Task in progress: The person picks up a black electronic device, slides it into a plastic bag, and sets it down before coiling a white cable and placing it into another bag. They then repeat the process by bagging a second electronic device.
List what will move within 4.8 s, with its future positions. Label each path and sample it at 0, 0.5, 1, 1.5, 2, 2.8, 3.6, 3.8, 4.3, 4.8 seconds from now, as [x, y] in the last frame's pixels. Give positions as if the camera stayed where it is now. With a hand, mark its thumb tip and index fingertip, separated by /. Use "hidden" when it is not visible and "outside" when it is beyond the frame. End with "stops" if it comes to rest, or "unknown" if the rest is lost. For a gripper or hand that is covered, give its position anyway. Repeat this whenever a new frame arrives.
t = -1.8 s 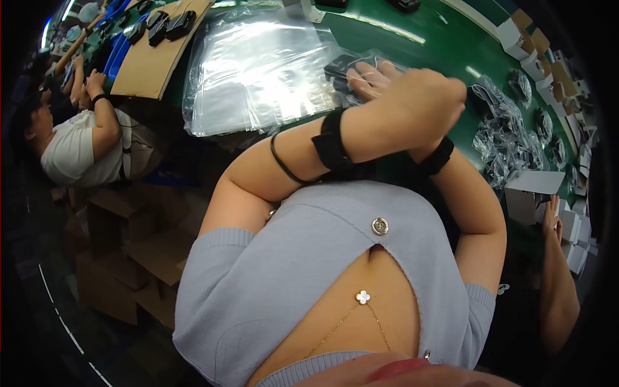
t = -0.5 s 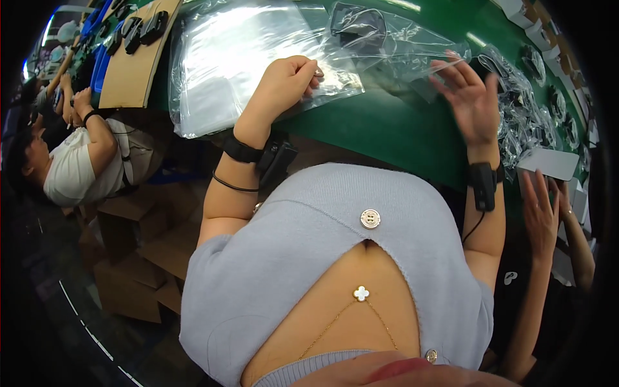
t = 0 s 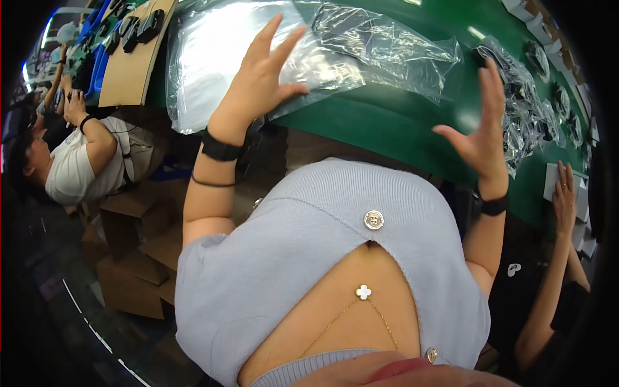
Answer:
black electronic device with white cable: [346, 29] [353, 55] [350, 44] outside [454, 7] [510, 35] stops
clear plastic bag: [385, 48] [387, 55] [362, 37] outside [452, 8] [510, 35] stops
black electronic device with white cable: outside outside outside outside outside outside outside [412, 3] [430, 59] [469, 60]
clear plastic bag: hidden hidden hidden hidden hidden hidden [309, 52] [315, 49] [326, 50] [346, 49]
left hand: [301, 57]/[294, 50] [339, 50]/[335, 40] [327, 49]/[326, 31] [354, 33]/[347, 15] [352, 96]/[358, 59] [349, 92]/[358, 56] [304, 71]/[300, 59] [328, 76]/[319, 67] [325, 70]/[316, 69] [336, 66]/[331, 64]
right hand: [458, 103]/[470, 82] [449, 80]/[452, 83] [389, 18]/[396, 13] outside/[416, 0] outside outside outside outside [401, 62]/[420, 18] [421, 60]/[442, 23]

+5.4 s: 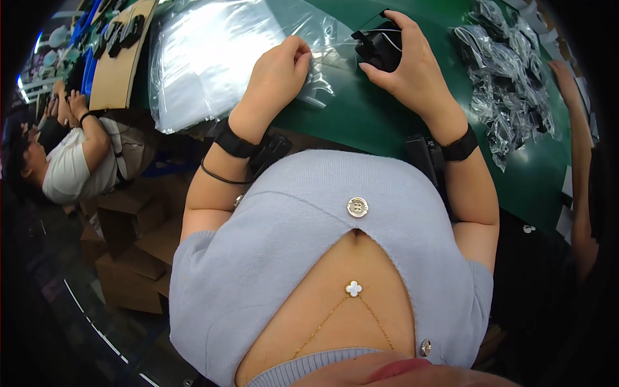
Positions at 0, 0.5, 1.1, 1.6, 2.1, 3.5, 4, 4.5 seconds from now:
black electronic device with white cable: [382, 46] [357, 46] [334, 60] [348, 37] [327, 26] [358, 28] [355, 31] [346, 50]
clear plastic bag: [314, 53] [307, 59] [290, 46] [319, 26] [312, 16] [382, 44] [393, 52] [374, 57]
left hand: [308, 56]/[303, 53] [306, 58]/[302, 57] [294, 33]/[301, 36] [354, 61]/[361, 57] [388, 67]/[395, 62] [328, 53]/[321, 40] [327, 69]/[328, 57] [337, 70]/[331, 60]
right hand: [370, 62]/[389, 9] [362, 65]/[383, 2] [342, 83]/[334, 33] [354, 51]/[351, 28] [354, 43]/[354, 10] [391, 58]/[382, 27] [468, 112]/[475, 95] [442, 110]/[444, 97]

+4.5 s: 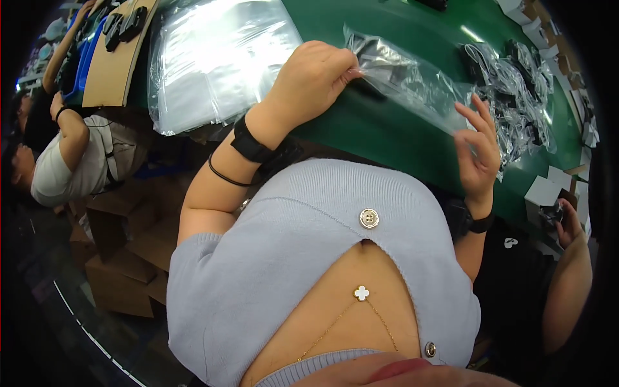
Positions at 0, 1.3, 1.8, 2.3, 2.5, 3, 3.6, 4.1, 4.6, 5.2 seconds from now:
black electronic device with white cable: [380, 68] [491, 4] [515, 35] stops
clear plastic bag: [408, 79] [491, 4] [515, 35] stops
black electronic device with white cable: [433, 3] [433, 3] outside [447, 0] [464, 10] outside [438, 41] [404, 56] [416, 63] [391, 68]
clear plastic bag: hidden hidden hidden hidden [296, 54] [286, 49] [331, 49] [337, 63] [325, 60] [332, 69]
left hand: [355, 81]/[351, 70] [307, 80]/[307, 46] [302, 79]/[295, 46] [306, 78]/[298, 47] [321, 94]/[323, 63] [308, 77]/[296, 68] [356, 85]/[346, 78] [355, 57]/[355, 67] [329, 33]/[329, 37] [326, 43]/[331, 48]
right hand: [455, 128]/[458, 117] [484, 2]/[484, 11] [424, 7]/outside outside [454, 3]/[462, 7] outside/[474, 2] [470, 34]/[412, 11] [419, 57]/[377, 25] [423, 80]/[379, 28] [396, 79]/[365, 41]

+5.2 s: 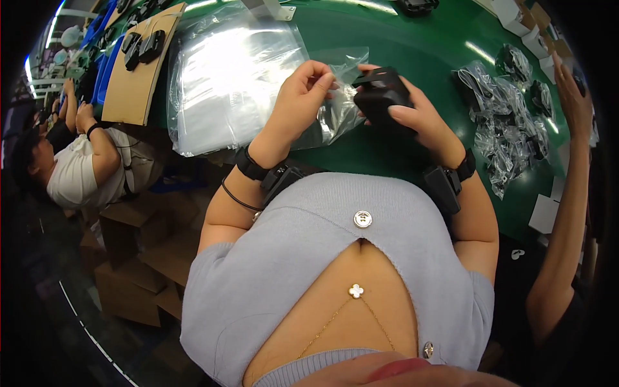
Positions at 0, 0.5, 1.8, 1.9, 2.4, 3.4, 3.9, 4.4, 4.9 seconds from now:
black electronic device with white cable: [383, 99] [376, 115] [477, 149] [475, 141] [428, 119] [344, 52] [351, 42] [343, 58] [333, 90]
clear plastic bag: [334, 97] [328, 90] [502, 227] [492, 209] [400, 103] [332, 76] [352, 63] [361, 83] [334, 105]
left hand: [328, 73]/[333, 77] [319, 57]/[326, 61] [497, 126]/[501, 118] [473, 107]/[479, 96] [384, 93]/[395, 85] [371, 88]/[373, 69] [311, 70]/[308, 73] [304, 98]/[299, 97] [306, 97]/[299, 85]
right hand: [389, 107]/[363, 70] [388, 132]/[355, 88] [494, 152]/[469, 132] [503, 141]/[473, 134] [455, 96]/[413, 86] [344, 79]/[336, 44] [388, 70]/[389, 37] [462, 122]/[467, 106] [433, 120]/[432, 112]

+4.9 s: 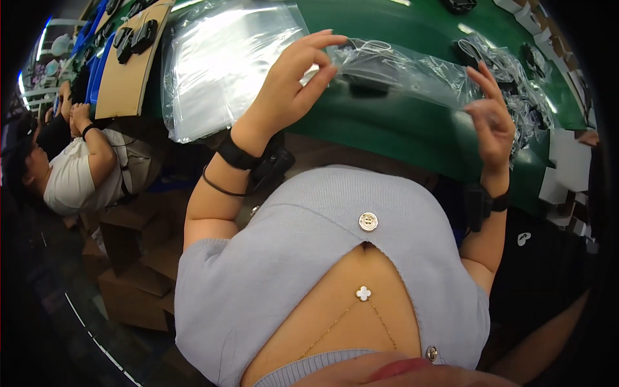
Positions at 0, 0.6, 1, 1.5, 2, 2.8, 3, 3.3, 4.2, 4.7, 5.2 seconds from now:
black electronic device with white cable: [369, 70] [369, 77] [378, 32] outside outside stops
clear plastic bag: [404, 75] [387, 72] [378, 25] outside outside stops
black electronic device with white cable: [460, 4] [460, 4] [460, 4] [460, 4] outside [364, 36] [355, 32] [346, 30] [361, 70] [409, 49] [426, 43]
clear plastic bag: hidden hidden hidden hidden hidden hidden hidden hidden hidden [278, 61] [294, 46]
left hand: [340, 76]/[333, 63] [358, 77]/[346, 46] [361, 45]/[358, 34] [349, 51]/[349, 54] [351, 56]/[351, 59] [371, 29]/[378, 25] [365, 29]/[368, 23] [358, 29]/[358, 23] [380, 79]/[367, 46] [294, 87]/[287, 71] [318, 66]/[308, 66]
right hand: [468, 103]/[468, 95] [422, 53]/[430, 53] [388, 57]/[378, 39] outside outside/[485, 10] [400, 52]/[386, 18] [401, 88]/[373, 72] [389, 97]/[362, 88] [399, 50]/[387, 24] [429, 68]/[408, 53] [443, 56]/[413, 46]

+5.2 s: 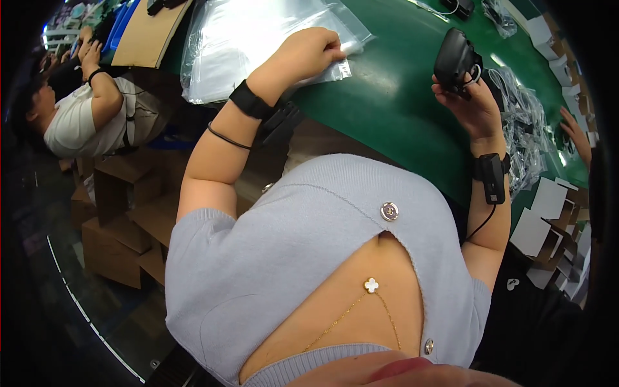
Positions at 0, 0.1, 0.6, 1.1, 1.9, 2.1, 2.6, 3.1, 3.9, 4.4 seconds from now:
black electronic device with white cable: [457, 64] [453, 65] [421, 61] [434, 61] [449, 51] [461, 51] [447, 64] [428, 70] [416, 44] [418, 45]
clear plastic bag: [324, 34] [332, 42] [368, 74] [364, 52] [386, 71] [388, 39] [394, 49] [398, 76] [427, 44] [429, 62]
left hand: [344, 58]/[334, 56] [354, 57]/[346, 59] [403, 72]/[399, 74] [391, 51]/[391, 52] [404, 59]/[404, 58] [379, 19]/[384, 22] [396, 32]/[393, 36] [416, 55]/[428, 47] [461, 93]/[479, 89] [455, 131]/[471, 129]
right hand: [469, 78]/[442, 61] [466, 79]/[440, 62] [431, 69]/[417, 57] [445, 71]/[430, 52] [454, 62]/[439, 48] [462, 61]/[451, 48] [456, 77]/[440, 54] [429, 72]/[420, 61] [426, 72]/[423, 53] [434, 74]/[427, 50]

